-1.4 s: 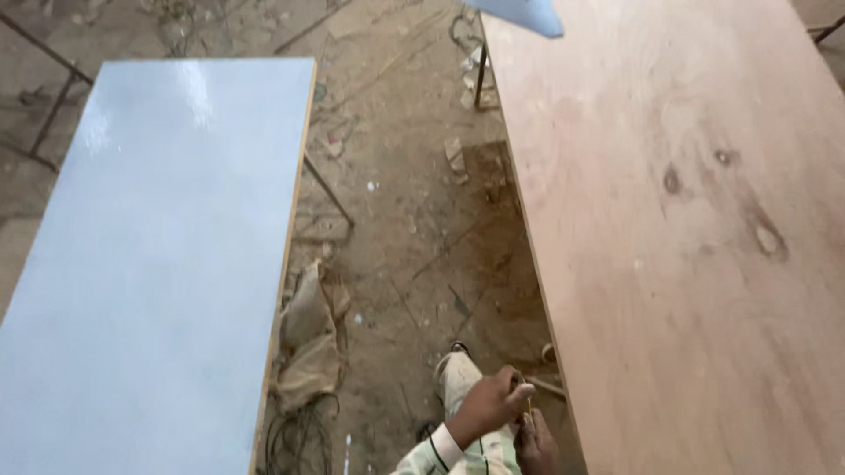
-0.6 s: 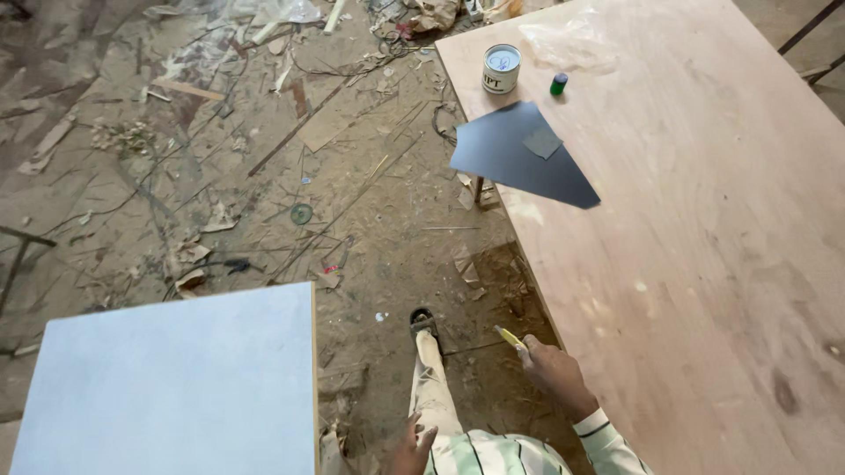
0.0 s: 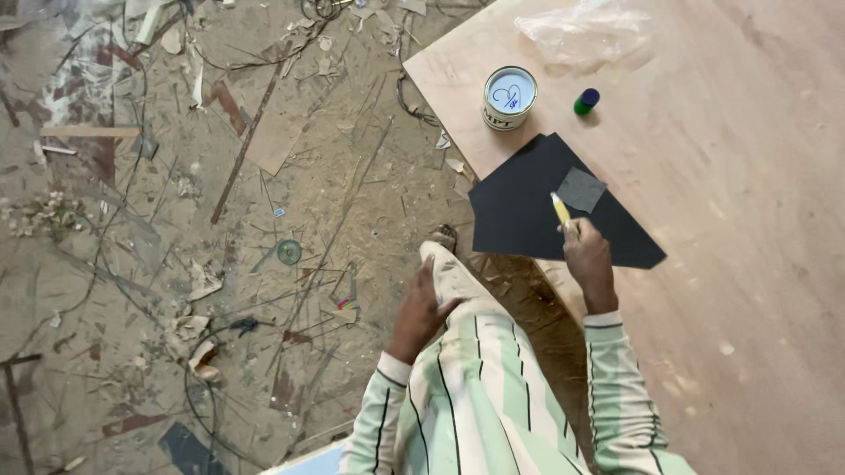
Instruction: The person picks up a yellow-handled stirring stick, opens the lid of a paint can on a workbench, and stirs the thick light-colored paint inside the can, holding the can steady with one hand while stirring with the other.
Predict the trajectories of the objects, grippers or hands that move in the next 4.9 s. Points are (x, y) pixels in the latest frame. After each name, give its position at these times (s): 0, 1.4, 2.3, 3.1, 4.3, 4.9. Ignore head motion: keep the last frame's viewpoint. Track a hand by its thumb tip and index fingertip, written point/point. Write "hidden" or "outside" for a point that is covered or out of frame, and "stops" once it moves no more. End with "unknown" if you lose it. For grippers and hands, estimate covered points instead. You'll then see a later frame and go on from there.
yellow-handled utility knife: (561, 211) (556, 186) (559, 173) (542, 203) (546, 188) (526, 208)
small paint can: (508, 102) (532, 99) (527, 119) (541, 112) (547, 101) (550, 93)
round can lid with blue writing: (510, 91) (537, 87) (532, 108) (544, 100) (553, 88) (557, 78)
left hand: (462, 300)/(428, 254) (505, 154)/(548, 114) (501, 155)/(537, 130) (506, 163)/(553, 123) (513, 153)/(561, 110) (516, 151)/(567, 103)
right hand: (569, 223)/(565, 228) (563, 191)/(563, 200) (560, 168)/(560, 192) (545, 208)/(541, 227) (556, 185)/(536, 202) (527, 211)/(508, 228)

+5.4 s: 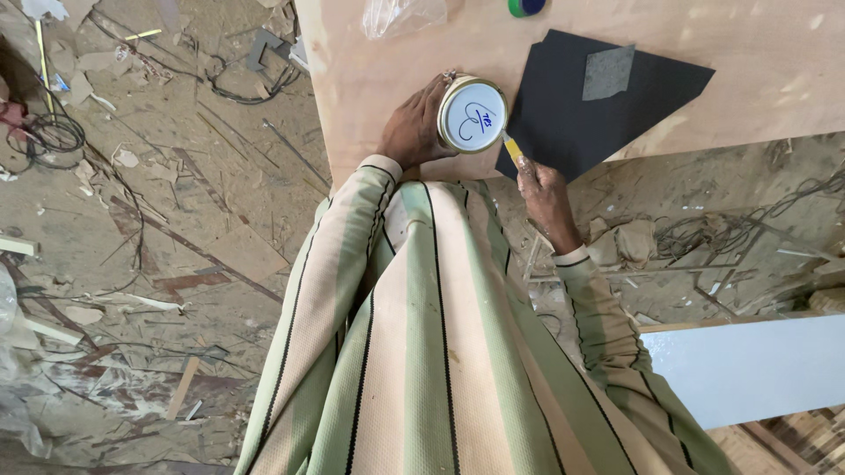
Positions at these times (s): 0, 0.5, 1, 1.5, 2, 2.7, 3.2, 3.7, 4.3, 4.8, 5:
yellow-handled utility knife: (515, 152) (517, 159) (510, 154) (494, 169) (495, 167) (470, 167) (460, 164) (451, 161) (439, 150) (443, 142) (453, 142)
left hand: (472, 143)/(458, 59) (473, 147)/(457, 59) (475, 140)/(462, 53) (477, 141)/(463, 52) (483, 136)/(468, 44) (477, 139)/(461, 48) (477, 141)/(456, 46) (484, 135)/(466, 40) (484, 132)/(465, 41) (480, 117)/(467, 32) (481, 132)/(463, 42)
right hand: (521, 158)/(520, 182) (523, 150)/(526, 179) (514, 152)/(514, 182) (501, 167)/(499, 197) (500, 160)/(500, 192) (477, 165)/(466, 194) (464, 146)/(448, 153) (451, 149)/(437, 171) (444, 134)/(422, 157) (441, 132)/(437, 134) (446, 140)/(443, 147)

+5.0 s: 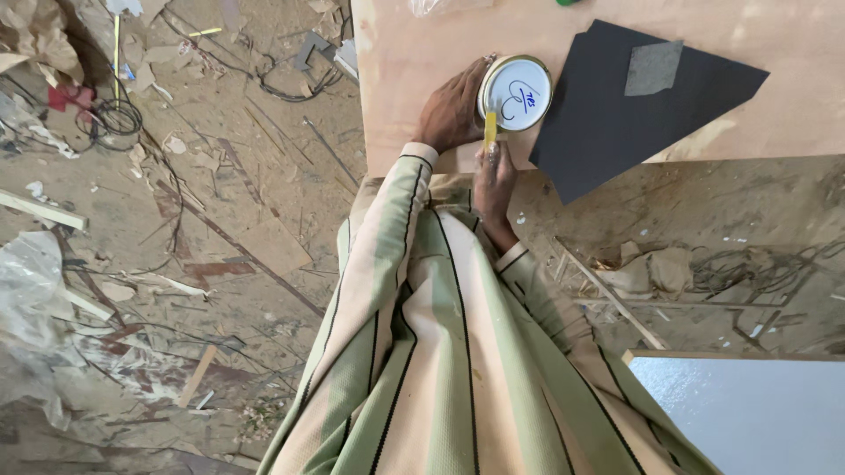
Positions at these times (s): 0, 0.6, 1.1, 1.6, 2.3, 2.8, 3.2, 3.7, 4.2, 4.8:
yellow-handled utility knife: (491, 128) (547, 54) (547, 29) (544, 72) (523, 78) (519, 89) (530, 103) (567, 74) (567, 76) (569, 69)
small paint can: (512, 94) (502, 90) (501, 86) (518, 111) (525, 125) (526, 125) (529, 127) (525, 121) (520, 114) (512, 102)
round can lid with blue writing: (518, 94) (517, 84) (519, 88) (534, 125) (540, 135) (542, 133) (544, 136) (542, 135) (536, 127) (525, 112)
left hand: (521, 118)/(511, 24) (505, 117)/(516, 21) (509, 127)/(510, 28) (495, 120)/(509, 79) (500, 131)/(516, 92) (503, 144)/(516, 92) (503, 138)/(518, 96) (506, 140)/(512, 95) (501, 141)/(504, 86) (502, 127)/(502, 66)
right hand: (485, 124)/(480, 133) (558, 55)/(563, 43) (553, 21)/(570, 6) (570, 55)/(559, 47) (549, 51)/(531, 54) (543, 60)/(535, 50) (538, 68)/(539, 60) (589, 56)/(587, 44) (571, 66)/(582, 52) (571, 60)/(589, 58)

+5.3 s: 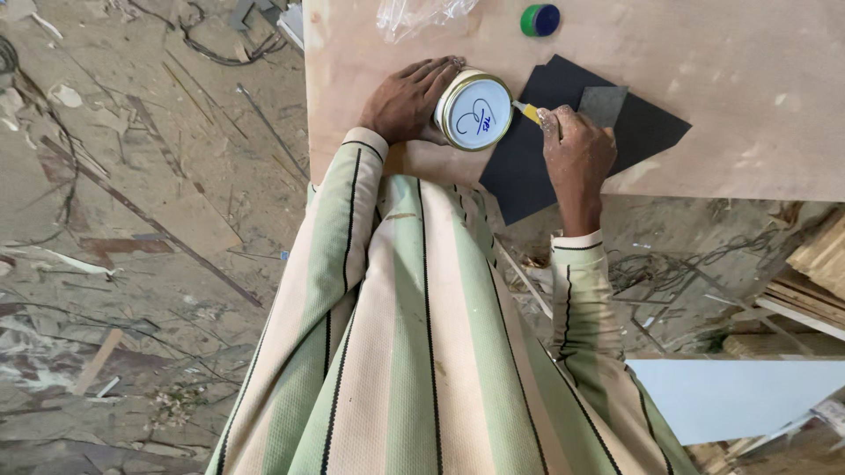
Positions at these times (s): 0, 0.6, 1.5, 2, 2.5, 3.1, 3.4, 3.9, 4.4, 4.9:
yellow-handled utility knife: (532, 113) (525, 110) (492, 147) (476, 162) (456, 153) (468, 166) (480, 165) (498, 165) (490, 155) (520, 151)
small paint can: (471, 108) (480, 110) (483, 108) (470, 99) (508, 118) (508, 118) (508, 118) (508, 118) (508, 118) (488, 111)
round can lid with blue writing: (478, 112) (475, 108) (465, 100) (435, 79) (447, 88) (449, 91) (433, 95) (418, 104) (387, 92) (418, 60)
left hand: (460, 140)/(472, 50) (466, 140)/(479, 43) (453, 129)/(465, 39) (410, 114)/(408, 28) (430, 131)/(460, 47) (423, 119)/(470, 56) (414, 129)/(440, 53) (404, 137)/(413, 81) (356, 113)/(392, 77) (403, 59)/(432, 46)
right hand: (542, 111)/(552, 122) (518, 85)/(509, 110) (501, 143)/(491, 157) (486, 156)/(468, 166) (461, 159)/(446, 166) (471, 174)/(455, 179) (483, 175)/(469, 183) (501, 175)/(486, 183) (490, 167)/(478, 173) (496, 132)/(520, 107)

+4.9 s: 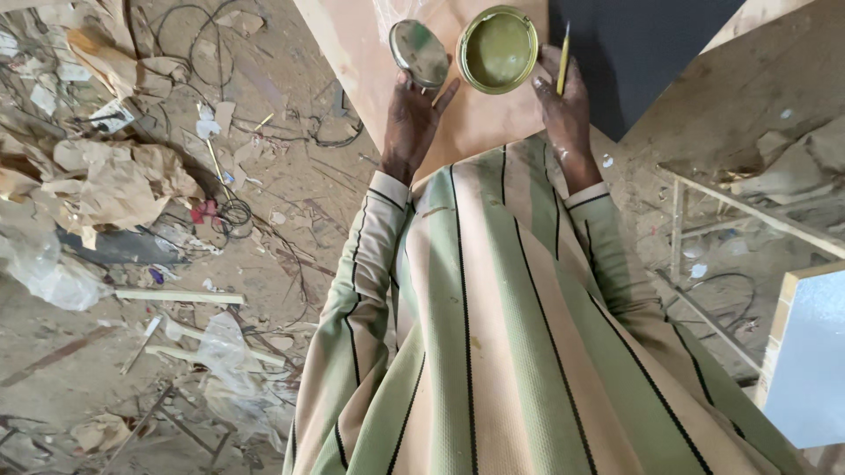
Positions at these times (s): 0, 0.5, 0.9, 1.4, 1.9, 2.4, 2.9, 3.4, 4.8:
yellow-handled utility knife: (564, 63) (546, 37) (553, 21) outside outside (588, 83) (571, 102) (663, 182) outside
small paint can: (498, 51) (479, 43) (486, 27) (486, 7) (488, 8) (499, 26) stops
round can lid with blue writing: (419, 54) (422, 44) (429, 29) (419, 10) (415, 12) (407, 76) (462, 135) (549, 181) outside
left hand: (403, 63)/(427, 34) (408, 36)/(426, 10) (415, 15)/outside outside (401, 0)/outside (378, 91)/(424, 54) (421, 153)/(480, 116) (493, 191)/(574, 164) outside
right hand: (527, 63)/(540, 24) (505, 42)/outside (510, 34)/outside (516, 9)/outside (510, 8)/outside (565, 76)/(562, 71) (560, 120)/(548, 108) (658, 200)/(644, 182) outside

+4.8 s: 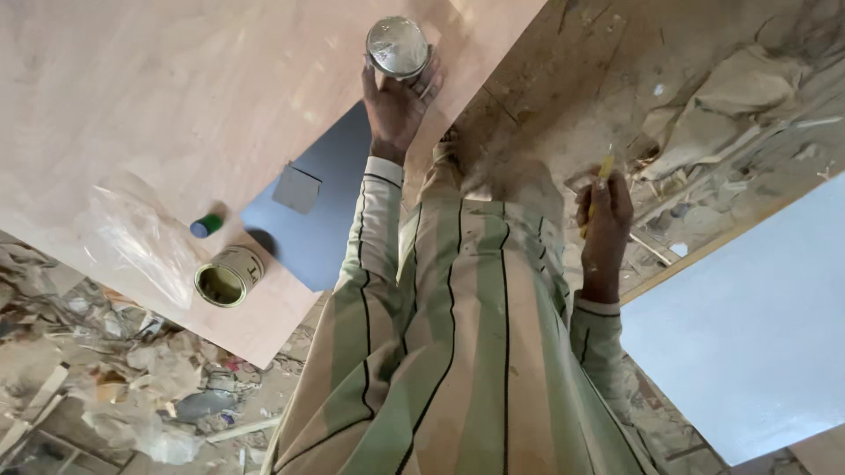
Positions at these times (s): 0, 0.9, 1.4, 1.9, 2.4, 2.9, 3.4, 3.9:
yellow-handled utility knife: (605, 172) outside outside outside outside outside hidden hidden
round can lid with blue writing: (397, 46) outside outside outside outside hidden hidden hidden
left hand: (363, 54)/(411, 35) outside outside outside outside outside unknown
right hand: (601, 180)/(587, 176) outside outside outside outside outside unknown

